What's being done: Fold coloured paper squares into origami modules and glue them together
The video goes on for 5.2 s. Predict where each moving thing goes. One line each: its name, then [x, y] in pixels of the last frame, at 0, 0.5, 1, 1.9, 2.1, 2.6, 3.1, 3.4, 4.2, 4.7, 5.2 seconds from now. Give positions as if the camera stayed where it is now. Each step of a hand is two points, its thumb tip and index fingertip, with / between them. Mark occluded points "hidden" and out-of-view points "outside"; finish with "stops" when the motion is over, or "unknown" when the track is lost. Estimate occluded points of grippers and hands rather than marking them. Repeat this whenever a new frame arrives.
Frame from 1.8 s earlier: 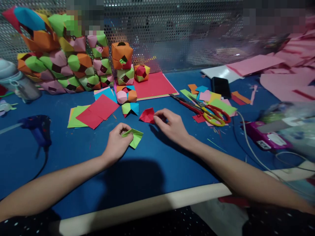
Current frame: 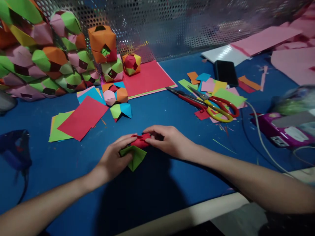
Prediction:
green folded paper module: [135, 156] [136, 159] [136, 159] [131, 151] [128, 151] [130, 153] [130, 153] [129, 152] [133, 156] [128, 151] [128, 148]
red folded paper module: [141, 141] [140, 142] [139, 141] [144, 135] [143, 133] [134, 141] [131, 142] [123, 142] [127, 147] [121, 143] [133, 159]
left hand: [131, 153]/[139, 139] [131, 156]/[141, 139] [131, 154]/[139, 136] [127, 149]/[129, 139] [126, 148]/[125, 144] [126, 148]/[126, 150] [130, 147]/[131, 142] [127, 148]/[129, 143] [132, 150]/[130, 151] [128, 146]/[126, 147] [128, 146]/[124, 148]
right hand: [147, 140]/[143, 135] [145, 140]/[143, 141] [145, 136]/[140, 132] [148, 131]/[146, 127] [149, 130]/[146, 127] [139, 142]/[139, 141] [137, 148]/[136, 144] [138, 149]/[138, 147] [138, 150]/[143, 156] [135, 151]/[142, 155] [135, 151]/[139, 149]

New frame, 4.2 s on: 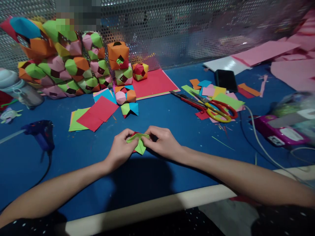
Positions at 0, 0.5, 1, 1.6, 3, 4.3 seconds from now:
green folded paper module: [140, 143] [136, 139] [136, 136] [138, 139] [140, 144] [59, 170]
red folded paper module: [135, 134] [130, 131] [139, 145] [142, 143] [147, 145] [70, 168]
left hand: [139, 138]/[137, 140] [135, 135]/[134, 136] [136, 135]/[132, 136] [139, 135]/[138, 130] [136, 143]/[137, 140] [57, 171]/[58, 164]
right hand: [144, 138]/[148, 142] [142, 138]/[148, 142] [142, 138]/[145, 137] [144, 135]/[148, 141] [149, 128]/[147, 134] unknown

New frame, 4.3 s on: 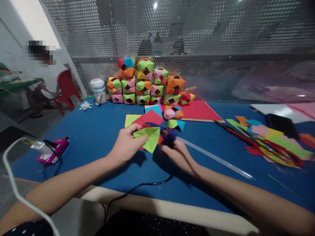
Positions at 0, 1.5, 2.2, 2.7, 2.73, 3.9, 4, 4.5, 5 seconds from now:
green folded paper module: [150, 138] [150, 144] [151, 143] [151, 145] [151, 145] [153, 144] [151, 144] [152, 147] [152, 147]
red folded paper module: [158, 140] [150, 136] [157, 146] [151, 136] [151, 137] [160, 147] [158, 146] [152, 139] [152, 139]
blue hot glue gun: hidden [170, 146] [172, 146] [172, 147] [172, 147] [181, 135] [182, 138] [175, 148] [175, 149]
left hand: [150, 138]/[148, 135] [148, 143]/[148, 142] [149, 143]/[149, 141] [149, 144]/[149, 142] [149, 144]/[149, 142] [154, 145]/[152, 143] [151, 145]/[150, 142] [150, 146]/[149, 145] [150, 146]/[149, 145]

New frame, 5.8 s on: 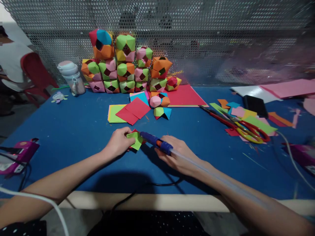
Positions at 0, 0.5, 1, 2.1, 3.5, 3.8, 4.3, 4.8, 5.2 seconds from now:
green folded paper module: [136, 140] [137, 139] [146, 150] [151, 157] [152, 159] [154, 168] [149, 152] stops
red folded paper module: [136, 132] [144, 140] [153, 152] [160, 162] [162, 162] [146, 173] [154, 159] [156, 161] [156, 162]
blue hot glue gun: [157, 142] [161, 128] stops
left hand: [133, 140]/[132, 139] [139, 141]/[137, 137] [146, 150]/[144, 148] [149, 149]/[146, 150] [153, 151]/[149, 153] [148, 161]/[147, 159] [149, 149]/[146, 143] [150, 146]/[153, 149] [147, 144]/[152, 146]
right hand: [158, 150]/[160, 152] [159, 134]/[164, 138] [162, 154]/[166, 157] [155, 152]/[154, 149] [156, 149]/[154, 145] [155, 157]/[151, 155] [155, 149]/[156, 151] [156, 146]/[156, 151] [156, 147]/[156, 152]

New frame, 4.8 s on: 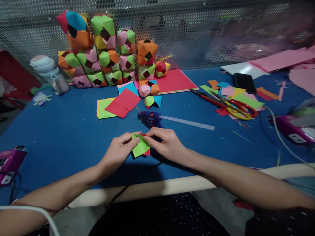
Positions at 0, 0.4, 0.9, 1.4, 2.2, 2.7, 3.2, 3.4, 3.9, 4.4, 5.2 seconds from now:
green folded paper module: [140, 146] [140, 146] [142, 151] [131, 136] [124, 132] [127, 136] stops
red folded paper module: [147, 152] [147, 154] [148, 159] [138, 141] [130, 138] [132, 143] stops
blue hot glue gun: [150, 119] [150, 119] [150, 119] [150, 119] [152, 126] [147, 134] [147, 135] [146, 134] [145, 135] [145, 134] [149, 132]
left hand: [140, 139]/[144, 141] [137, 137]/[143, 137] [142, 142]/[143, 144] [130, 130]/[130, 131] [122, 128]/[123, 130] [123, 132]/[125, 133] stops
right hand: [145, 138]/[146, 142] [145, 138]/[147, 144] [144, 141]/[143, 143] [154, 141]/[155, 144] [148, 132]/[148, 131] [145, 140]/[147, 140] [146, 140]/[150, 141] [146, 140]/[150, 141] [146, 140]/[150, 142] [146, 140]/[150, 141] [147, 137]/[151, 138]

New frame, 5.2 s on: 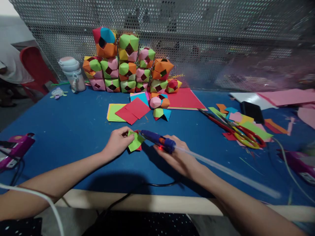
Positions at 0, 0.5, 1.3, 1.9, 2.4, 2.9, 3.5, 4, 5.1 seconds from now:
green folded paper module: [135, 141] [137, 144] [147, 157] [147, 160] [148, 161] [144, 156] [149, 161] [147, 156] [148, 157]
red folded paper module: [139, 148] [142, 151] [155, 165] [154, 168] [156, 169] [151, 162] [144, 165] [155, 153] [151, 164]
blue hot glue gun: [159, 141] [161, 131] stops
left hand: [133, 136]/[134, 138] [136, 137]/[135, 138] [149, 148]/[147, 148] [146, 147]/[146, 149] [150, 150]/[148, 152] [141, 148]/[141, 147] [147, 154]/[140, 158] [148, 148]/[138, 154] [150, 150]/[147, 148]
right hand: [155, 146]/[159, 147] [160, 138]/[167, 144] [153, 149]/[153, 151] [153, 149]/[153, 153] [152, 151]/[154, 148] [151, 152]/[150, 144] [151, 155]/[146, 153] [147, 152]/[145, 151] [156, 151]/[152, 154]

